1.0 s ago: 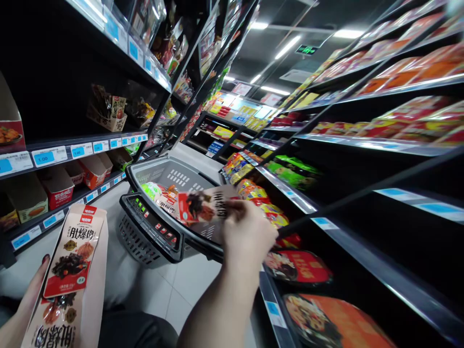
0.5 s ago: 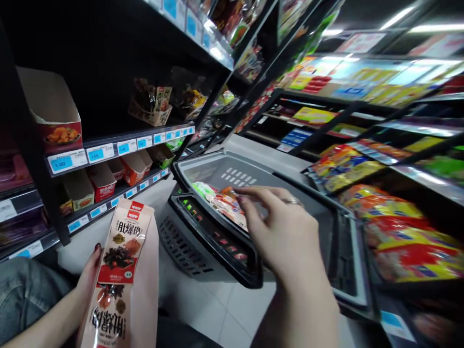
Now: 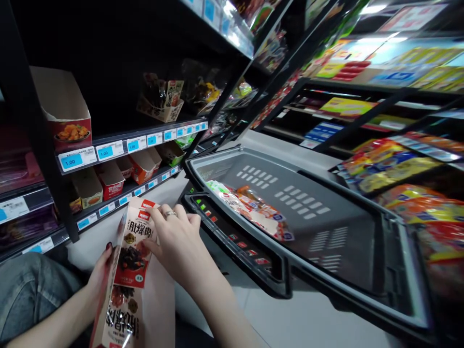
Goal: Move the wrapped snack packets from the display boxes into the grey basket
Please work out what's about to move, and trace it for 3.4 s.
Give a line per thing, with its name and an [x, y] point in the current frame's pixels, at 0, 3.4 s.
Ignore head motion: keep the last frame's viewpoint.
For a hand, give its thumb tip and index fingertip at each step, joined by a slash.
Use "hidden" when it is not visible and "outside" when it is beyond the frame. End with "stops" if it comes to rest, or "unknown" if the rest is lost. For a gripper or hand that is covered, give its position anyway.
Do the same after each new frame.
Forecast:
red and white snack packet: [136, 245] [290, 219]
right hand: [147, 235]/[150, 218] [327, 217]/[330, 210]

